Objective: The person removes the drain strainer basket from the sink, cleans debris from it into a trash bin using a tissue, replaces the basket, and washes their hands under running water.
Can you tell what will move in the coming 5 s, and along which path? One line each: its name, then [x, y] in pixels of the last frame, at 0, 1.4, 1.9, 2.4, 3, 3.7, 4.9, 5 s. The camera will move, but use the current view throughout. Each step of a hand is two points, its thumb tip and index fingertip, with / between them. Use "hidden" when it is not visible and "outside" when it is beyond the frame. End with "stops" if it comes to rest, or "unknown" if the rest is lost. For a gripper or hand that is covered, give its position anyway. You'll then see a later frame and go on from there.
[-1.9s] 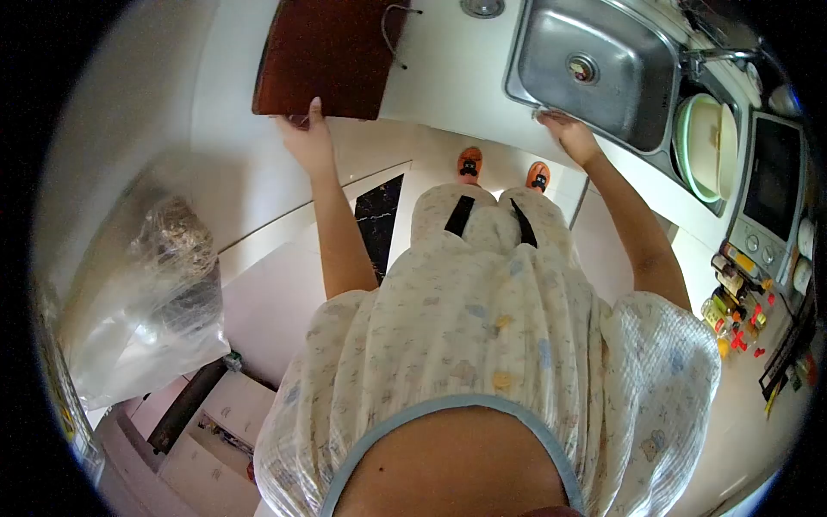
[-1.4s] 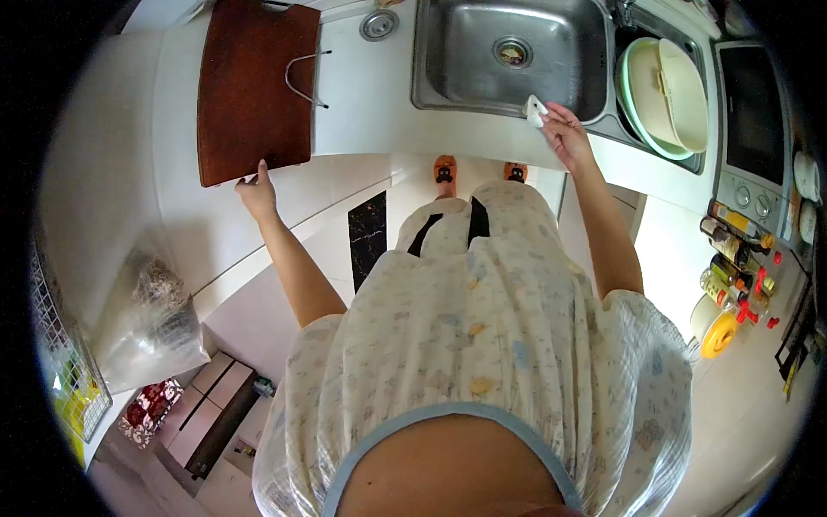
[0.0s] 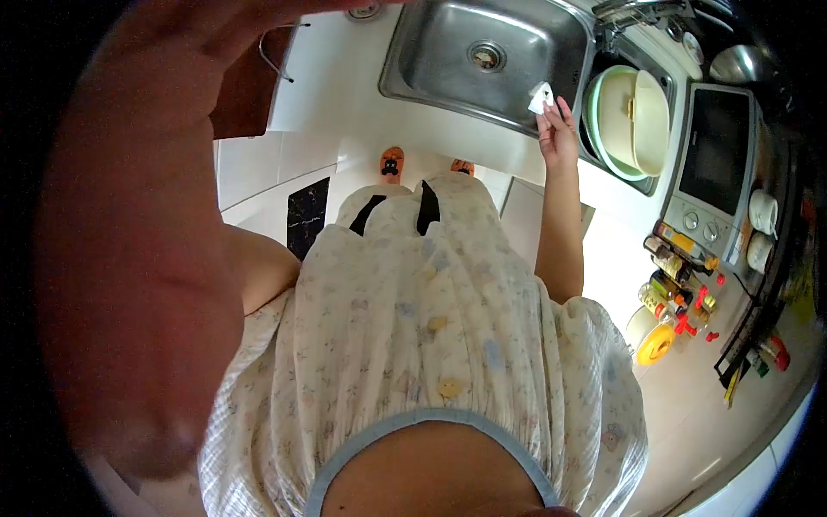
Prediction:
white tissue: [540, 98] [543, 135] [548, 125] [571, 131] [616, 150] [561, 136] [499, 92] [503, 118]
left hand: [204, 461]/[243, 191] [539, 133]/[538, 113] [544, 125]/[542, 111] [554, 130]/[571, 124] [609, 160]/[617, 147] [560, 133]/[561, 131] [495, 103]/[502, 102] [498, 112]/[503, 112]
right hand: [548, 110]/[558, 98] [552, 155]/[557, 134] [557, 154]/[567, 137] [572, 148]/[575, 136] [622, 174]/[612, 157] [615, 202]/[609, 190] [586, 162]/[579, 152] [587, 161]/[579, 151]

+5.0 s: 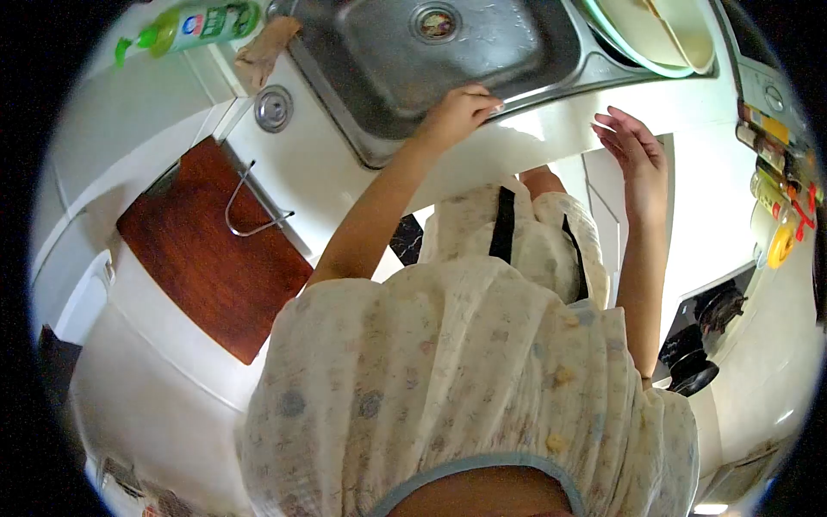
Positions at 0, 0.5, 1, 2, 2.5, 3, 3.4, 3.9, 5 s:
white tissue: [498, 106] [285, 57] hidden hidden hidden [419, 148] [425, 82] [504, 109] [406, 64]
left hand: [487, 103]/[493, 98] [306, 64]/[305, 60] [381, 154]/[381, 153] [368, 155]/[366, 155] [373, 159]/[371, 158] [417, 150]/[412, 148] [424, 85]/[424, 77] [504, 113]/[507, 107] [402, 61]/[395, 58]
right hand: [627, 126]/[611, 111] [604, 114]/[588, 102] [609, 110]/[593, 97] [622, 125]/[606, 113] [617, 118]/[602, 107] [599, 119]/[584, 108] [615, 127]/[601, 113] [617, 140]/[605, 125] outside

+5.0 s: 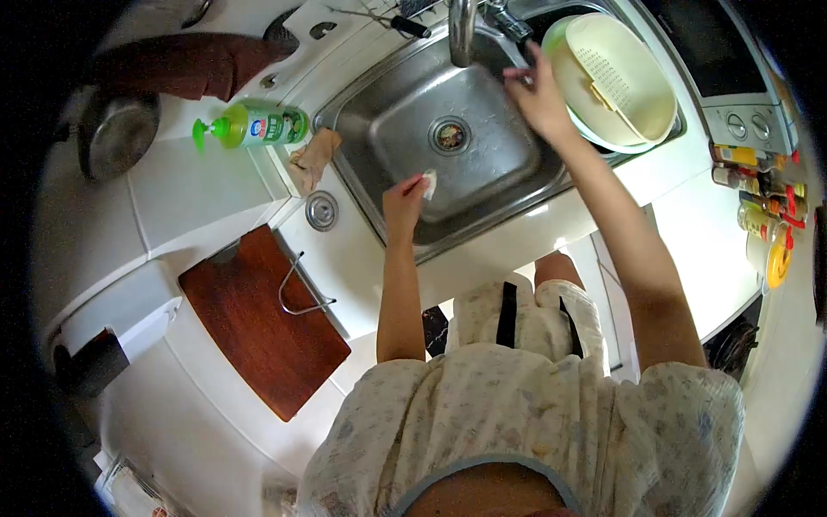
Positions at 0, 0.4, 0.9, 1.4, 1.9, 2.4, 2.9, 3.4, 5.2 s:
white tissue: [428, 184] [422, 210] [425, 224] [418, 248] [400, 245] [389, 266] [433, 208] [450, 159] hidden
metal drain strainer basket: [450, 134] [450, 134] [449, 133] [443, 137] [448, 135] [451, 132] [457, 137] [446, 143] outside
left hand: [424, 182]/[419, 178] [417, 208]/[414, 206] [418, 223]/[419, 221] [411, 250]/[415, 244] [389, 245]/[396, 236] [381, 269]/[386, 261] [428, 210]/[431, 205] [449, 166]/[450, 166] outside
right hand: [511, 82]/[529, 46] [488, 67]/[502, 44] [446, 142]/[449, 141] [434, 135]/[444, 135] [449, 124]/[458, 124] [452, 121]/[463, 116] [463, 121]/[471, 120] [453, 118]/[461, 122] outside

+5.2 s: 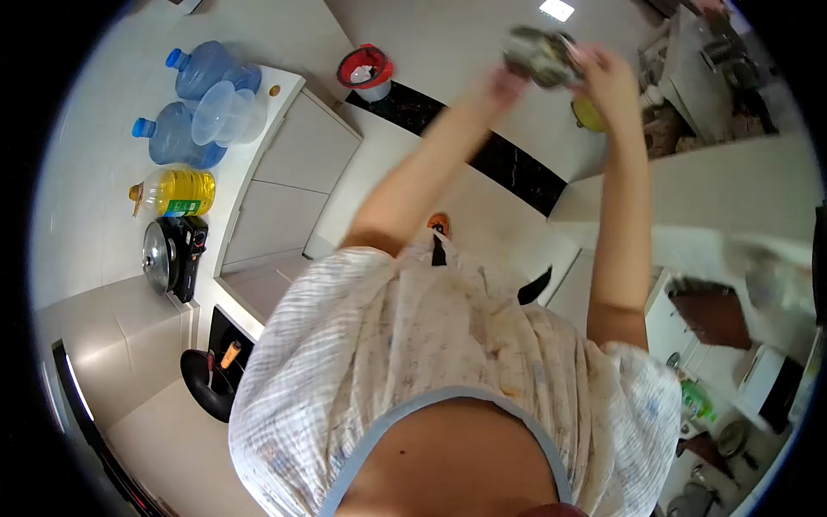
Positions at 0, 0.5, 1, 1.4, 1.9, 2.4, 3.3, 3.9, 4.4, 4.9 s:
metal drain strainer basket: [543, 57] [332, 5] [356, 42] [357, 57] [350, 55] [353, 49] stops
left hand: [503, 62]/[518, 54] [322, 23]/[326, 21] [341, 63]/[343, 64] [347, 66]/[354, 65] [347, 54]/[343, 65] [356, 46]/[342, 51] [344, 63]/[350, 65] [346, 68]/[344, 69] [339, 64]/[341, 65] [342, 50]/[342, 48]
right hand: [574, 52]/[571, 55] outside/[345, 1] [363, 36]/[366, 39] [365, 53]/[366, 55] [357, 54]/[356, 55] [355, 44]/[358, 49] [350, 54]/[355, 45] stops

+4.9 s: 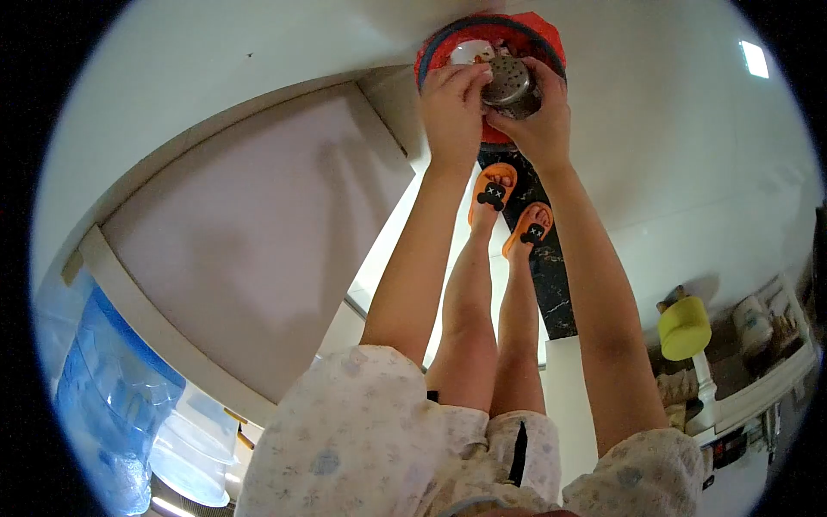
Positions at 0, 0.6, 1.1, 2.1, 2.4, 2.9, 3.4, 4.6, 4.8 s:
white tissue: hidden hidden hidden hidden [417, 80] [423, 87] [456, 91] hidden hidden
metal drain strainer basket: [509, 85] [495, 85] [494, 80] [489, 70] [497, 71] [496, 85] [547, 75] [545, 116] [545, 112]
left hand: [470, 74]/[475, 63] [458, 67]/[462, 56] [462, 63]/[459, 53] [480, 80]/[475, 69] [412, 76]/[411, 71] [417, 81]/[417, 76] [452, 86]/[451, 81] [503, 127]/[508, 99] [505, 136]/[511, 111]
right hand: [488, 109]/[528, 62] [478, 111]/[518, 60] [471, 106]/[506, 55] [474, 93]/[509, 46] [479, 92]/[526, 52] [475, 99]/[515, 63] [575, 67]/[554, 58] [572, 101]/[544, 92] [575, 98]/[548, 89]

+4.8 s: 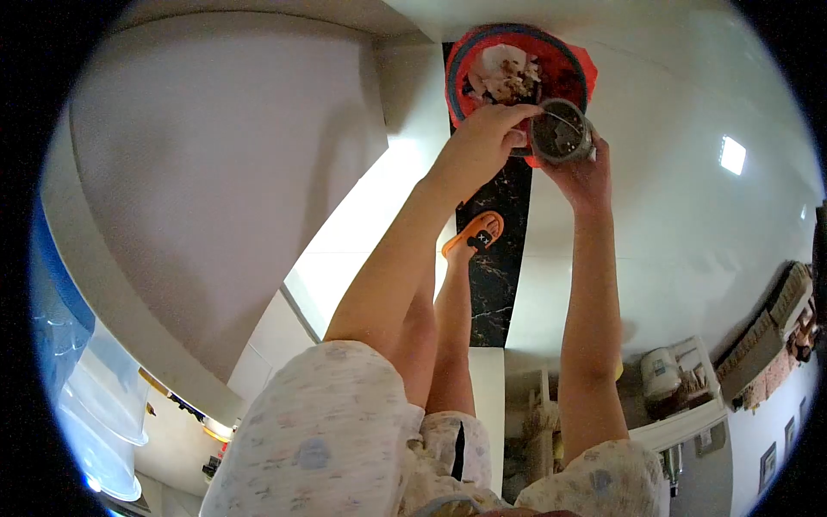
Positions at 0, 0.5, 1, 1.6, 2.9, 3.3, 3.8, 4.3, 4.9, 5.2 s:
white tissue: hidden [528, 107] hidden hidden [636, 120] [632, 113] [628, 102] [622, 92] [628, 102] [631, 107]
metal drain strainer basket: [560, 131] [579, 126] [608, 139] [613, 131] [644, 123] [637, 118] [642, 107] [628, 104] [639, 103] [643, 118]
left hand: [523, 137]/[538, 117] [532, 116]/[535, 95] [589, 140]/[594, 135] [597, 136]/[602, 131] [627, 125]/[630, 116] [615, 134]/[616, 134] [612, 107]/[617, 105] [610, 92]/[617, 87] [605, 109]/[605, 110] [605, 107]/[617, 105]
right hand: [593, 129]/[569, 112] [614, 128]/[589, 111] [630, 129]/[606, 127] [632, 131]/[601, 120] [670, 136]/[642, 104] [667, 129]/[640, 99] [667, 125]/[650, 84] [666, 124]/[641, 83] [655, 127]/[648, 92] [668, 142]/[657, 105]

